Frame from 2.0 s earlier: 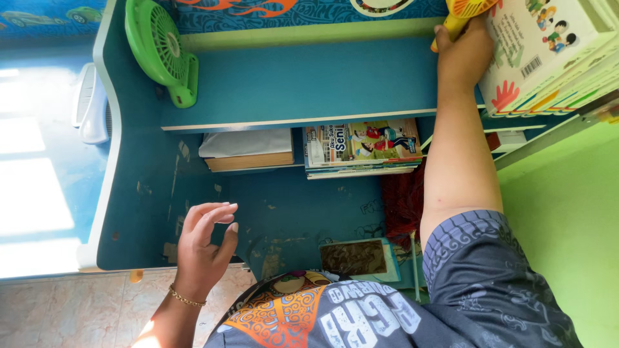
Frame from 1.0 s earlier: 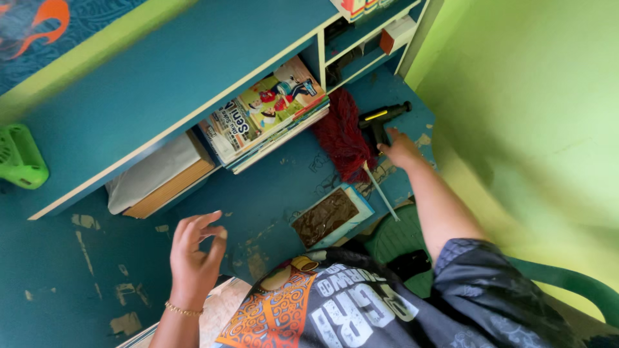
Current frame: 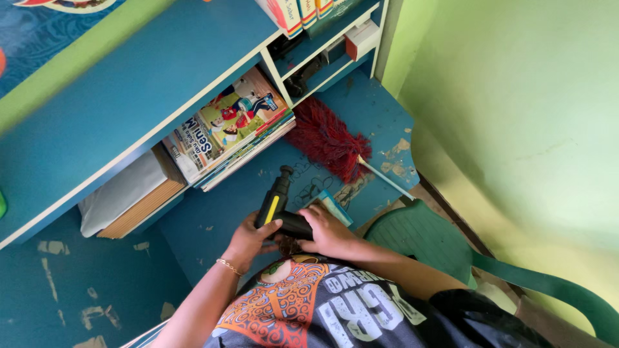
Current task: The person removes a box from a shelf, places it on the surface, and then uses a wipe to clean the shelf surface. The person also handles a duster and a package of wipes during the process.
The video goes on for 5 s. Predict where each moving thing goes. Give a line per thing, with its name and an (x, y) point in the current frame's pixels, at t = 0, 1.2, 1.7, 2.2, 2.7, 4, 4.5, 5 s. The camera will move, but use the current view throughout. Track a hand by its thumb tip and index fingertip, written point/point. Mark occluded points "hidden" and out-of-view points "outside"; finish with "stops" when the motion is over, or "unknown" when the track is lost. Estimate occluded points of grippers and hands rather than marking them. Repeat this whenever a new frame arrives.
black massage gun: (280, 210) (232, 226) (213, 237) (226, 246) (228, 241) (214, 245) stops
dark green massage gun box: (339, 15) outside (346, 156) (273, 197) (267, 201) (263, 216) stops
left hand: (277, 223)/(272, 215) (231, 235)/(238, 238) (216, 240)/(221, 242) (230, 247)/(230, 247) (234, 248)/(227, 244) (275, 247)/(241, 217) (271, 248)/(242, 215) (268, 251)/(241, 215)
right hand: (298, 245)/(299, 212) outside (367, 171)/(391, 148) (288, 206)/(314, 186) (293, 188)/(294, 176) (295, 235)/(273, 195) (302, 229)/(271, 202) (302, 225)/(270, 214)

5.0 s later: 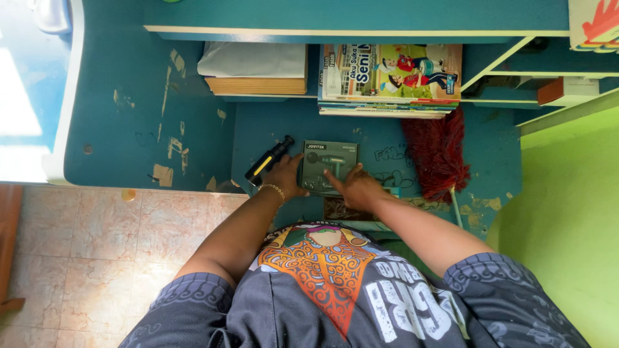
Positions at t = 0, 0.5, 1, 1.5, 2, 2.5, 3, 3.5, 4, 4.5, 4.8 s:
dark green massage gun box: (329, 167) (333, 169) (330, 166) (329, 165) (330, 166) (329, 167) (327, 160) (331, 155) (342, 163) stops
left hand: (308, 199)/(302, 153) (312, 193)/(303, 162) (314, 184)/(301, 176) (313, 182)/(302, 176) (308, 179)/(305, 184) (305, 178)/(303, 184) (302, 176)/(298, 173) (311, 178)/(312, 170) (329, 179)/(325, 174) (334, 194)/(329, 179) (336, 210)/(346, 165)
right hand: (348, 196)/(328, 169) (358, 188)/(357, 159) (352, 194)/(357, 178) (351, 187)/(357, 177) (351, 185)/(350, 186) (349, 184)/(351, 183) (347, 186)/(353, 168) (349, 182)/(360, 157) (360, 164)/(376, 152) (356, 174)/(383, 148) (352, 171)/(388, 150)

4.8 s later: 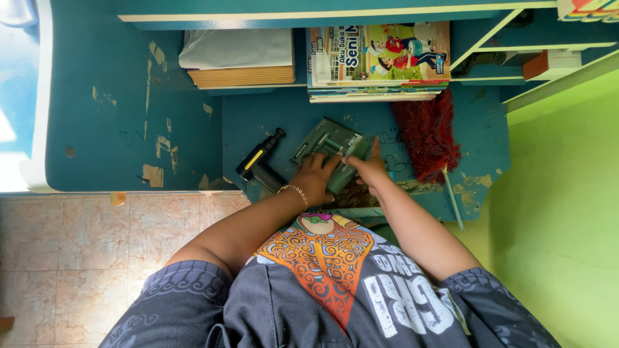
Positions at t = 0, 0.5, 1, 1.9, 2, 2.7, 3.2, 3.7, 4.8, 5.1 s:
black massage gun: (258, 160) (258, 160) (258, 160) (264, 159) (262, 157) (261, 159) (262, 158) (249, 171) (312, 163) (320, 161)
dark green massage gun box: (331, 153) (330, 152) (313, 143) (309, 149) (311, 151) (319, 151) (326, 154) (319, 152) (321, 157) (322, 157)
left hand: (330, 200)/(339, 154) (334, 192)/(336, 155) (286, 126)/(284, 123) (284, 154)/(261, 136) (282, 161)/(260, 130) (264, 172)/(243, 150) (275, 170)/(242, 157) (263, 182)/(234, 165) (319, 173)/(292, 158) (327, 172)/(295, 160)
right hand: (345, 161)/(380, 138) (359, 147)/(384, 141) (344, 168)/(329, 150) (309, 160)/(305, 143) (304, 164)/(300, 143) (309, 181)/(297, 154) (302, 168)/(297, 152) (319, 159)/(308, 152) (344, 158)/(341, 158) (349, 166)/(351, 145)

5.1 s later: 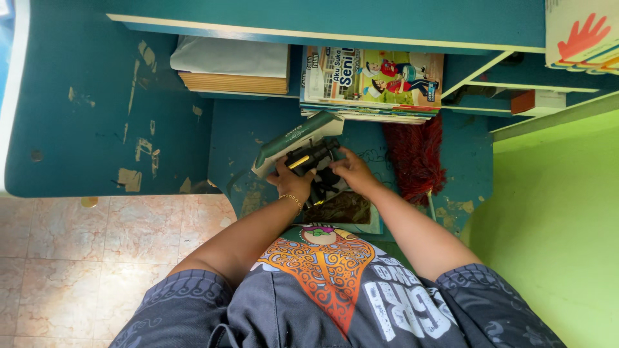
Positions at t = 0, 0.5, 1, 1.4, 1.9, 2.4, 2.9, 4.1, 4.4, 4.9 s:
black massage gun: (307, 162) (309, 193) (308, 180) (308, 170) (316, 157) (316, 157) hidden hidden hidden hidden
dark green massage gun box: (309, 157) (312, 164) (309, 160) (310, 153) (307, 144) (309, 149) (315, 157) (310, 161) (304, 161) (390, 181)
left hand: (313, 173)/(282, 158) (314, 185)/(302, 170) (315, 190)/(307, 164) (291, 182)/(281, 155) (286, 180)/(277, 149) (285, 178)/(272, 148) (263, 158)/(267, 143) (287, 149)/(283, 153) (284, 149)/(296, 159) (368, 165)/(368, 167)
right hand: (335, 169)/(339, 148) (332, 146)/(332, 137) (337, 145)/(341, 132) (354, 165)/(352, 161) (331, 178)/(335, 163) (322, 168)/(331, 154) (363, 164)/(366, 150) (329, 146)/(338, 139) (327, 153)/(333, 139) (428, 180)/(406, 172)

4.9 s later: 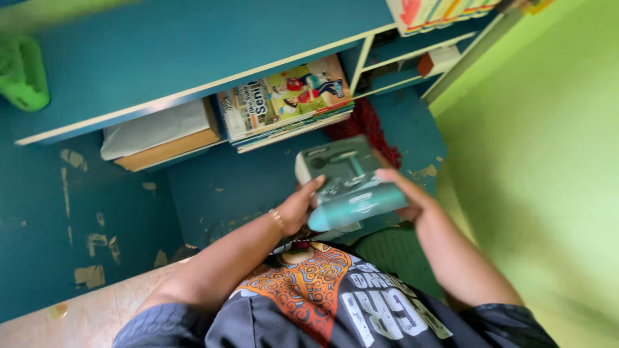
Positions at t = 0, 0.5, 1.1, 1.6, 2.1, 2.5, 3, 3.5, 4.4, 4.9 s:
black massage gun: hidden hidden hidden hidden hidden hidden hidden (397, 201) (379, 164) (317, 168)
dark green massage gun box: (348, 184) (441, 89) (453, 74) (445, 88) (376, 181) (317, 183) (308, 183) (311, 168) (259, 210) (251, 213)
left hand: (321, 179)/(326, 179) (415, 71)/(412, 86) (406, 59)/(400, 64) (403, 99)/(389, 78) (354, 181)/(365, 182) (298, 191)/(311, 190) (297, 196)/(308, 193) (297, 180)/(309, 172) (232, 219)/(247, 217) (226, 221)/(236, 219)
right hand: (377, 171)/(362, 169) (491, 68)/(460, 76) (520, 52)/(474, 53) (478, 91)/(458, 86) (410, 184)/(399, 178) (358, 195)/(354, 183) (343, 175)/(329, 182) (417, 193)/(394, 169) (410, 173)/(406, 156) (341, 178)/(344, 162)

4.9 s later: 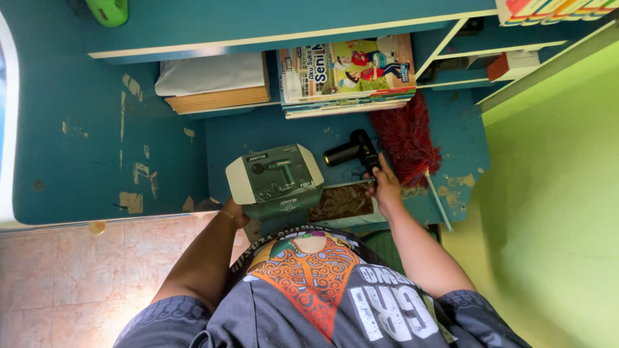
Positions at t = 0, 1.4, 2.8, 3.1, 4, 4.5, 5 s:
dark green massage gun box: (277, 183) (281, 173) (287, 160) (290, 169) stops
left hand: (252, 184)/(262, 185) (262, 171)/(262, 179) (250, 143)/(249, 137) (271, 165)/(263, 152) (268, 166)/(255, 149) (266, 166)/(255, 151) (274, 189)/(263, 165)
right hand: (375, 170)/(381, 155) (304, 168)/(312, 148) (322, 149)/(323, 125) (316, 179)/(312, 142) (315, 165)/(323, 133) (312, 174)/(316, 149) (317, 187)/(306, 169)

